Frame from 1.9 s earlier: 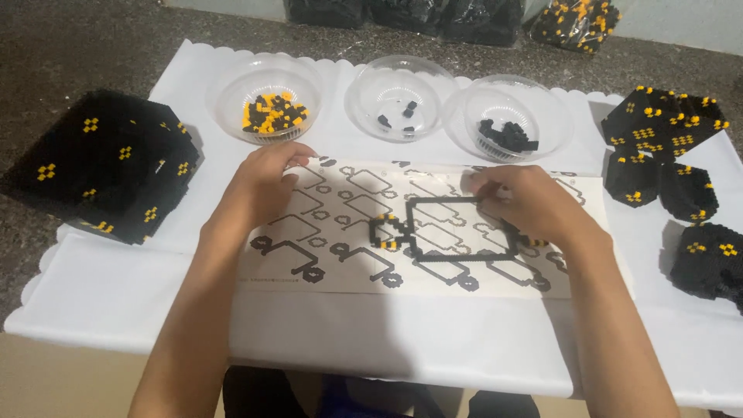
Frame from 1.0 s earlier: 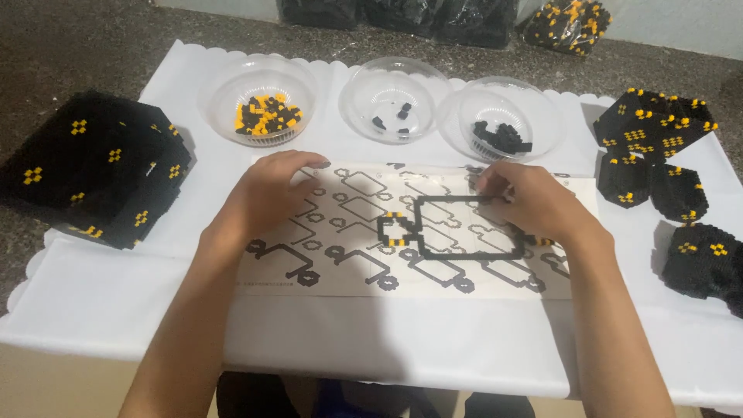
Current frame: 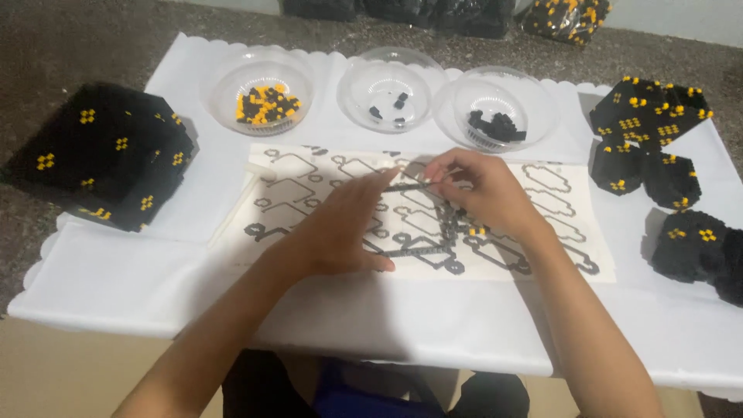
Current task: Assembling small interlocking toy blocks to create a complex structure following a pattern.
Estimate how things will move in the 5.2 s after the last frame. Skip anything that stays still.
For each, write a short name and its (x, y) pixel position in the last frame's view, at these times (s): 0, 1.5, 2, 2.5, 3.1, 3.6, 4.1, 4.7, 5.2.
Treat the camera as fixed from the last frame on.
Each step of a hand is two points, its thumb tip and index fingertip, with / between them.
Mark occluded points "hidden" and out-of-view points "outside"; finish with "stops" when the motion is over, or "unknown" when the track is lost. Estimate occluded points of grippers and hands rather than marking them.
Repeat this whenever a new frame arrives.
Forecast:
black rectangular block frame with yellow-striped end loops: (404, 218) (399, 225) (460, 203) (464, 151) (419, 172) stops
large hollow black block box with yellow dots: (102, 154) (104, 150) (141, 143) (415, 185) (417, 194) stops
left hand: (392, 270)/(397, 173) (163, 203)/(25, 179) (174, 205)/(57, 145) (392, 239)/(371, 154) (396, 267)/(389, 203) (305, 201)/(305, 115) (366, 178)/(376, 134) (368, 188)/(372, 139) (319, 138)/(318, 107)
right hand: (433, 192)/(427, 175) (430, 264)/(405, 174) (492, 251)/(491, 145) (512, 209)/(507, 83) (450, 221)/(447, 120) (448, 227)/(447, 128) (460, 240)/(453, 116) (486, 260)/(499, 136) (453, 262)/(454, 185)

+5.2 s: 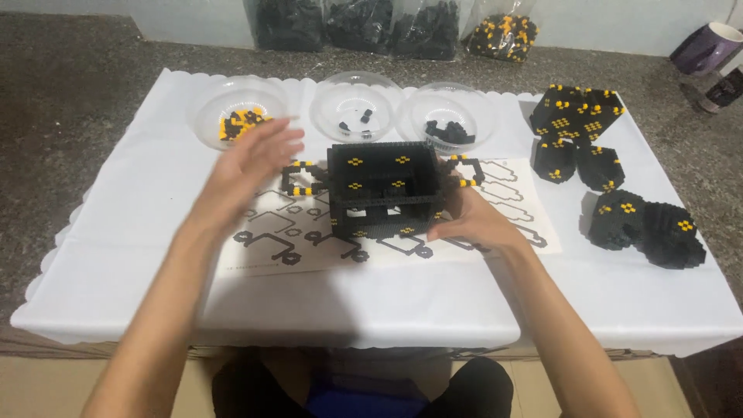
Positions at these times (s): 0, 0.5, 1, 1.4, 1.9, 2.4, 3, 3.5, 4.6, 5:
black rectangular block frame with yellow-striped end loops: (383, 173) (383, 174) (384, 174) (387, 173) (388, 172) (388, 172) (388, 172) (386, 174) (396, 173) (403, 164)
rounded black block limb piece with yellow dots: (616, 219) (616, 219) (616, 219) (610, 212) (591, 211) (428, 295) (441, 265) (503, 216) (487, 197) (501, 195)
left hand: (293, 142)/(292, 122) (366, 245)/(332, 176) (354, 248)/(355, 211) (360, 247)/(336, 164) (280, 253)/(299, 264) (433, 324)/(407, 241) (453, 295)/(428, 236) (445, 223)/(448, 135) (448, 226)/(463, 141) (459, 229)/(495, 136)
right hand: (418, 247)/(415, 185) (423, 258)/(426, 188) (600, 205)/(650, 177) (588, 214)/(637, 182) (642, 211)/(601, 185) (473, 262)/(441, 235) (426, 305)/(438, 257) (486, 227)/(495, 193) (479, 216)/(488, 160) (481, 211)/(511, 139)

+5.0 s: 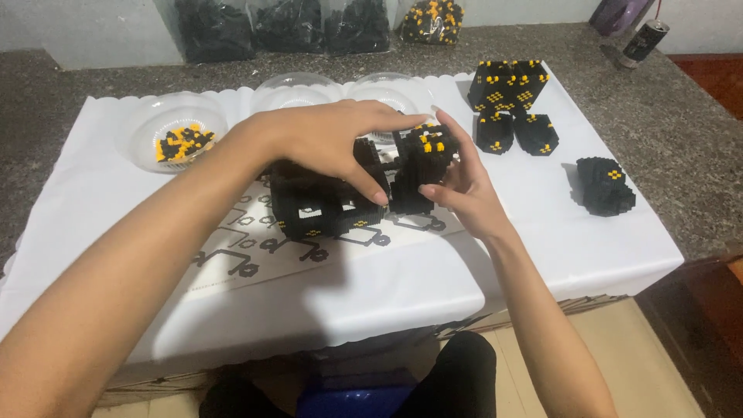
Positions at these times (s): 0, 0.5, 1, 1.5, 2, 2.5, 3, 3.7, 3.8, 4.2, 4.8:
black rectangular block frame with yellow-striped end loops: (331, 156) (329, 154) (329, 156) (330, 153) (336, 138) (336, 136) (337, 136) (334, 154) (333, 157) (336, 164) (337, 173)
rounded black block limb piece with yellow dots: (421, 170) (420, 169) (422, 170) (423, 168) (426, 160) (427, 158) (428, 157) (421, 162) (415, 165) (409, 169) (408, 178)
left hand: (392, 209)/(418, 115) (382, 213)/(433, 122) (382, 216)/(438, 120) (383, 211)/(440, 117) (387, 195)/(441, 108) (386, 192)/(439, 106) (386, 194)/(438, 102) (378, 205)/(396, 109) (365, 207)/(379, 115) (364, 215)/(366, 127) (364, 220)/(368, 133)
right hand: (420, 189)/(436, 116) (420, 187)/(443, 104) (422, 185)/(442, 116) (425, 179)/(443, 113) (430, 166)/(448, 111) (433, 163)/(451, 110) (431, 163)/(448, 106) (429, 177)/(440, 124) (429, 181)/(436, 130) (419, 196)/(426, 151) (405, 203)/(418, 156)

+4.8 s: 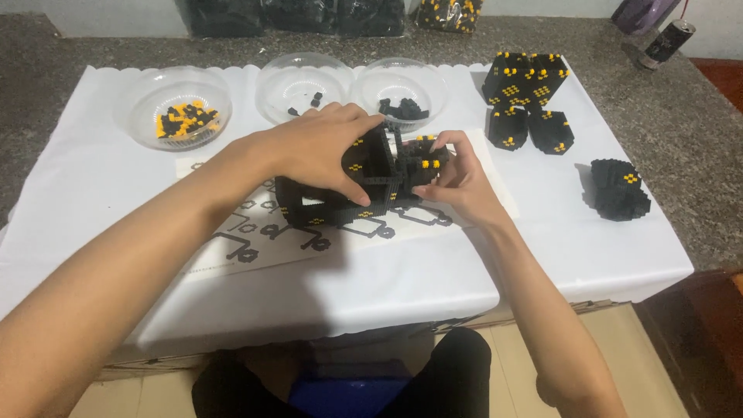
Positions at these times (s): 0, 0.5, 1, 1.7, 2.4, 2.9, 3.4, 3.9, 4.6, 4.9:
black rectangular block frame with yellow-striped end loops: (345, 159) (347, 158) (353, 154) (358, 140) (357, 142) (358, 140) (357, 146) (357, 144) (357, 157) (355, 160)
rounded black block limb piece with yellow dots: (419, 168) (417, 166) (419, 166) (430, 167) (447, 169) (442, 169) (433, 171) (428, 167) (423, 168) (422, 171)
left hand: (371, 210)/(380, 119) (373, 209)/(378, 119) (376, 206)/(380, 116) (377, 193)/(379, 103) (380, 193)/(382, 104) (384, 189)/(388, 105) (373, 199)/(417, 126) (431, 164)/(459, 126) (422, 168)/(425, 164) (421, 172)/(434, 159)
right hand: (414, 195)/(431, 146) (421, 199)/(434, 151) (422, 195)/(436, 148) (441, 172)/(444, 116) (426, 160)/(451, 143) (450, 153)/(451, 129) (420, 178)/(428, 127) (418, 186)/(436, 116) (411, 190)/(425, 112) (410, 188)/(428, 111)

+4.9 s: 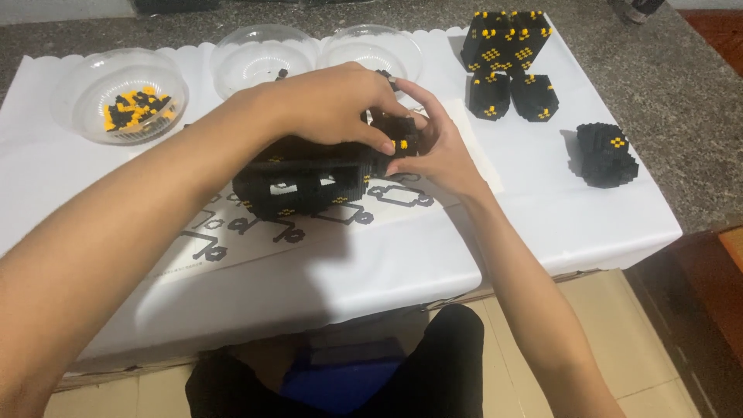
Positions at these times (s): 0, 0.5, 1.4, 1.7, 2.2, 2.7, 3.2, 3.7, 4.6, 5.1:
black rectangular block frame with yellow-striped end loops: (319, 142) (319, 139) (301, 144) (300, 142) (298, 141) (299, 141) (299, 141) (299, 139) (307, 134) (298, 134)
rounded black block limb piece with yellow dots: (395, 149) (394, 147) (392, 143) (390, 140) (389, 139) (389, 141) (389, 140) (389, 139) (410, 132) (528, 114)
left hand: (392, 151)/(407, 135) (398, 138)/(384, 154) (393, 142)/(406, 118) (390, 138)/(404, 110) (394, 135)/(403, 111) (393, 132)/(406, 109) (393, 134)/(406, 111) (392, 131)/(403, 120) (334, 186)/(353, 74) (337, 184)/(346, 74)
right hand: (383, 169)/(397, 81) (386, 165)/(399, 81) (380, 166)/(394, 83) (378, 163)/(395, 82) (379, 160)/(393, 83) (379, 159)/(394, 83) (380, 160)/(397, 80) (381, 160)/(407, 73) (404, 155)/(422, 83) (503, 138)/(511, 92)

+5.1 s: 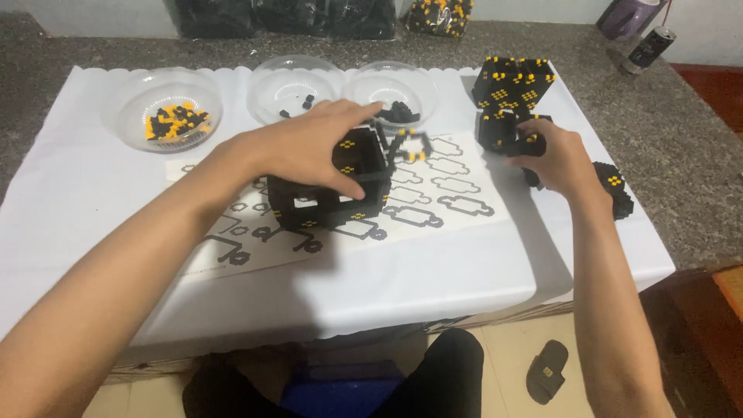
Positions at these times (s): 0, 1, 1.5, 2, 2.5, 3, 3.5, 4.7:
black rectangular block frame with yellow-striped end loops: (332, 153) (290, 132) (428, 216) (488, 200) (452, 194) (358, 192) (398, 203) (369, 201)
large hollow black block box with yellow dots: (329, 182) (329, 182) (329, 182) (329, 182) (233, 153) outside outside (16, 201)
rounded black block limb piece with yellow dots: (535, 149) (528, 172) stops
left hand: (364, 200)/(378, 104) (329, 205)/(305, 68) (477, 266)/(468, 140) (298, 232)/(242, 131) (206, 235)/(176, 130) (10, 246)/outside (54, 249)/outside outside
right hand: (511, 168)/(519, 128) (488, 169)/(513, 140) (507, 197)/(433, 169) (567, 188)/(511, 159) (518, 172)/(466, 161) (397, 159)/(363, 171) (433, 179)/(425, 196) (378, 227)/(368, 216)

